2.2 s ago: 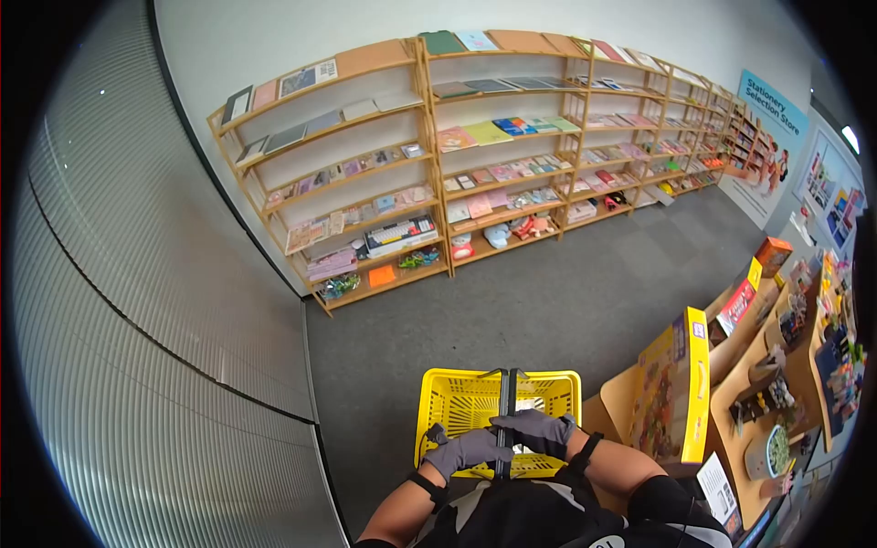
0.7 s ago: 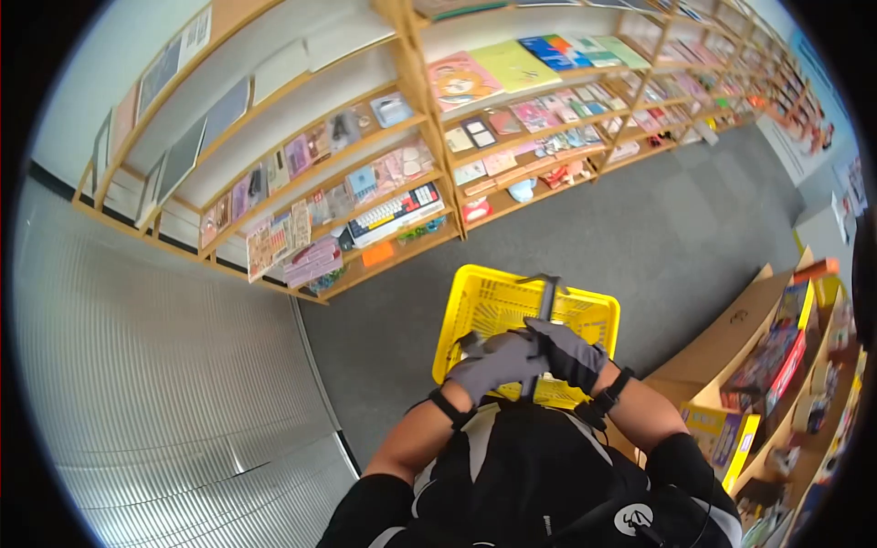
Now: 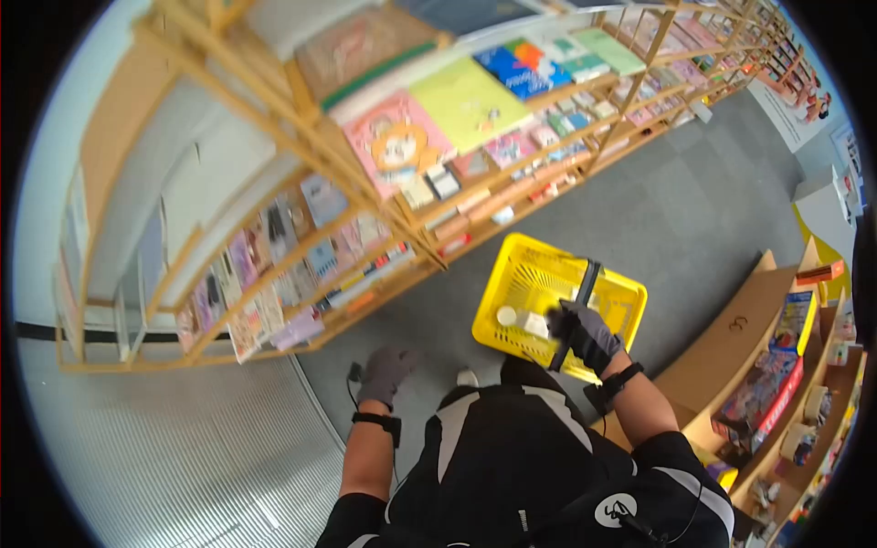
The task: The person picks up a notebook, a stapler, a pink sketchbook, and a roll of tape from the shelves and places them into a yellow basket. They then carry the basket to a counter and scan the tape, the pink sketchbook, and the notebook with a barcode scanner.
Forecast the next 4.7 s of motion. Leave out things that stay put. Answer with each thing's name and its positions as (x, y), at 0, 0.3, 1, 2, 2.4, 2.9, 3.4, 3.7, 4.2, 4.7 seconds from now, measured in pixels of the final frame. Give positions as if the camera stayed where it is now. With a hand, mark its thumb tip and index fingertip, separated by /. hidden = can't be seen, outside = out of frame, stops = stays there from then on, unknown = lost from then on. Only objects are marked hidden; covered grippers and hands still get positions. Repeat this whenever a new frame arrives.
yellow shopping basket: (559, 307) (609, 274) (688, 223) (730, 174) (734, 164) (728, 148) (727, 156) (728, 153) (727, 151) (725, 142)
light green spiral notebook: (610, 51) (610, 51) (610, 51) (610, 51) (610, 51) (610, 51) (610, 51) (609, 45) (643, 52) (694, 111)
left hand: (413, 355)/(405, 363) (448, 324)/(444, 338) (541, 230)/(535, 239) (637, 76)/(620, 45) (636, 79)/(616, 45) (641, 74)/(615, 44) (635, 75)/(611, 45) (635, 64)/(614, 49) (645, 47)/(641, 51) (692, 100)/(683, 105)
right hand: (564, 301)/(555, 309) (606, 267)/(598, 269) (701, 224)/(694, 228) (734, 175)/(729, 179) (734, 154)/(729, 157) (733, 145)/(727, 146) (729, 148)/(723, 151) (731, 147)/(727, 151) (729, 145)/(724, 148) (724, 136)/(719, 139)

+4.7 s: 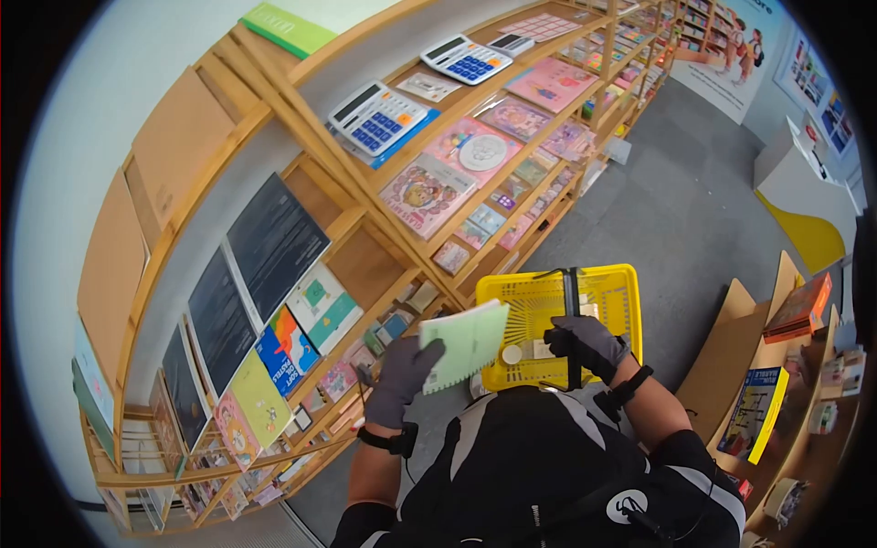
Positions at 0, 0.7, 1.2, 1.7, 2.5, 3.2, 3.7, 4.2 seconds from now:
yellow shopping basket: (559, 326) (572, 333) (590, 335) (629, 337) (684, 330) (701, 286) (723, 262) (736, 230)
light green spiral notebook: (463, 345) (541, 349) (559, 350) (710, 145) stops
left hand: (442, 345)/(441, 348) (539, 345)/(527, 341) (548, 342)/(535, 337) (505, 333)/(487, 334) (540, 297)/(527, 302) (567, 246)/(555, 253) (613, 182)/(604, 191) (637, 180)/(628, 183)
right hand: (557, 319)/(550, 324) (556, 350)/(554, 357) (581, 343)/(575, 349) (626, 335)/(620, 338) (694, 343)/(690, 346) (702, 295)/(705, 298) (722, 280)/(723, 284) (750, 234)/(753, 237)

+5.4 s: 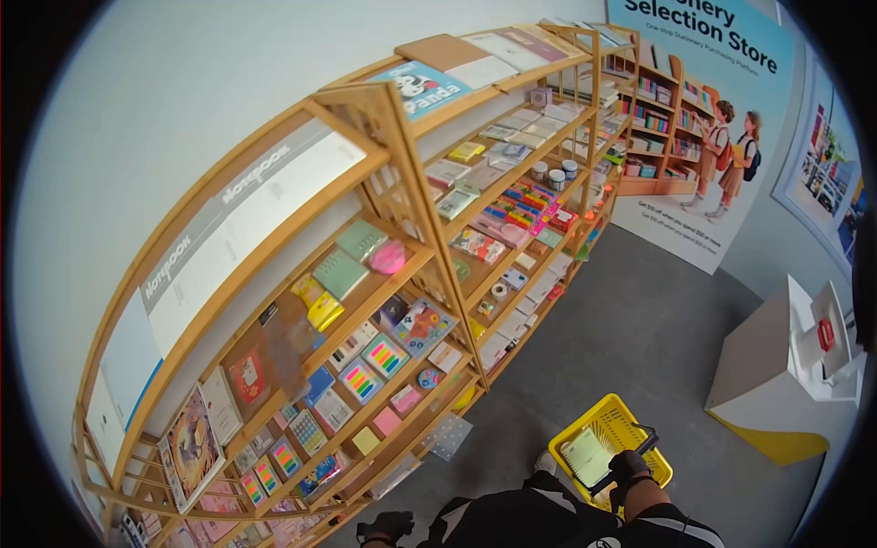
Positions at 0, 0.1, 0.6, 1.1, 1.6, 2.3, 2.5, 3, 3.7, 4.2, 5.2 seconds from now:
yellow shopping basket: (608, 451) (612, 436) (617, 418) (622, 424) (631, 427) (648, 453) (645, 450) (640, 413) (611, 378) (611, 399) (599, 434)
small white and green box: (456, 201) (456, 201) (456, 201) (456, 201) (456, 201) (456, 201) (468, 197) (501, 185) (560, 363) (569, 400) (569, 400)
left hand: (411, 526)/(409, 522) (421, 511)/(421, 505) (430, 512)/(430, 505) (441, 502)/(437, 497) (544, 324)/(531, 285) (500, 203)/(469, 182) (482, 198)/(469, 199) (523, 205)/(522, 202) (575, 388)/(573, 382) (509, 419)/(506, 407) (421, 517)/(421, 513)
right hand: (612, 470)/(616, 467) (614, 456)/(618, 454) (617, 438)/(621, 434) (620, 442)/(626, 437) (629, 450)/(633, 446) (637, 470)/(641, 467) (637, 470)/(639, 468) (636, 420)/(638, 423) (615, 386)/(614, 386) (613, 413)/(615, 414) (614, 441)/(616, 439)

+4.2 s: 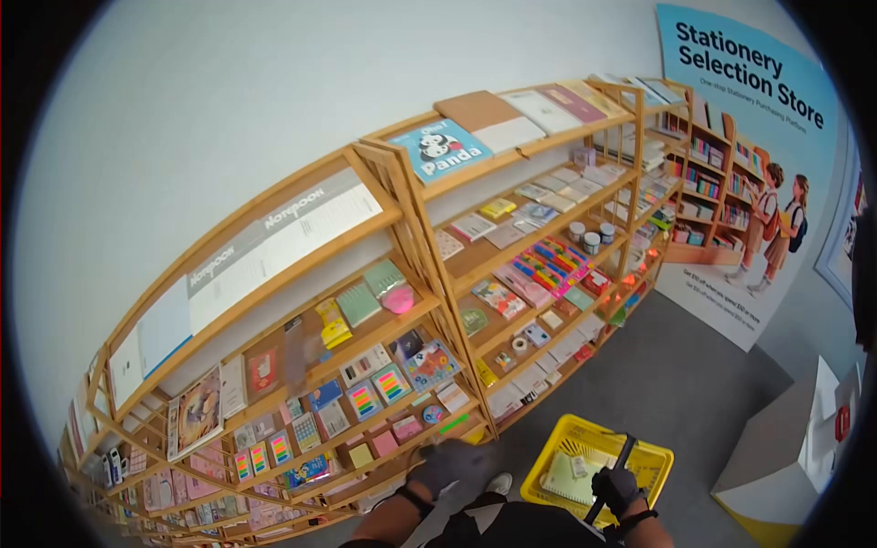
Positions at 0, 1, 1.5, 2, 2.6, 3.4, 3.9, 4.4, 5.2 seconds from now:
yellow shopping basket: (598, 470) (583, 502) (520, 486) (489, 494) (496, 513) outside outside outside hidden
left hand: (486, 466)/(488, 455) (387, 535)/(389, 531) outside outside outside outside outside outside unknown
right hand: (595, 484)/(598, 486) (595, 512)/(599, 510) (533, 497)/(535, 500) (498, 502)/(501, 500) (506, 526)/(510, 520) outside outside outside unknown

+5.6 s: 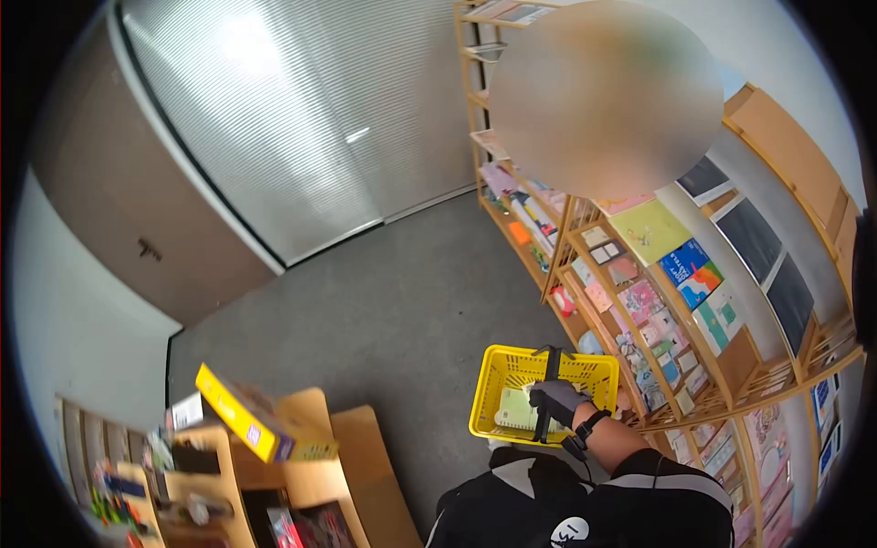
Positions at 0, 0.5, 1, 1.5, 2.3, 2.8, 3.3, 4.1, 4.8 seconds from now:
yellow shopping basket: (544, 395) (514, 308) (512, 262) (535, 275) (509, 247) (510, 242) (507, 233) stops
left hand: (410, 513)/(403, 515) (375, 407)/(375, 407) (364, 321)/(369, 321) (416, 228)/(413, 233) (560, 127)/(564, 120) (562, 139)/(565, 127) (561, 135)/(562, 132) (564, 143)/(568, 134) (559, 131)/(561, 129)
right hand: (533, 387)/(531, 394) (512, 310)/(512, 316) (522, 259)/(518, 263) (532, 276)/(527, 278) (503, 251)/(501, 251) (502, 242)/(504, 245) (503, 233)/(503, 237) stops

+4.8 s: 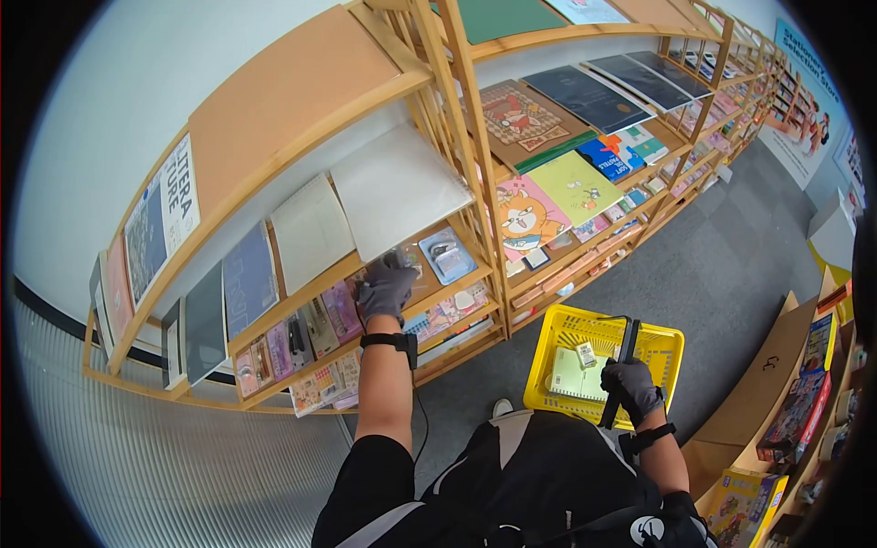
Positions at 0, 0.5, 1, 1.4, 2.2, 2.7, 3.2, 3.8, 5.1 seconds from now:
yellow shopping basket: (603, 366) (600, 362) (591, 358) (592, 363) (579, 371) (578, 373) (588, 375) (590, 364) (602, 361)
gray stapler in blister pack: (395, 262) (414, 295) (567, 371) (571, 382) stops
left hand: (416, 266)/(395, 264) (401, 297)/(412, 290) (561, 390)/(566, 367) (553, 403)/(557, 382) (379, 356)/(375, 355) (363, 289)/(340, 293) (377, 289)/(364, 292) (374, 285)/(365, 285) (391, 273)/(383, 278)
right hand: (608, 371)/(607, 369) (604, 365)/(604, 365) (591, 367)/(591, 367) (595, 382)/(593, 380) (594, 377)/(594, 386) (595, 379)/(592, 382) (601, 382)/(597, 389) (600, 368)/(597, 367) (609, 365)/(606, 366)

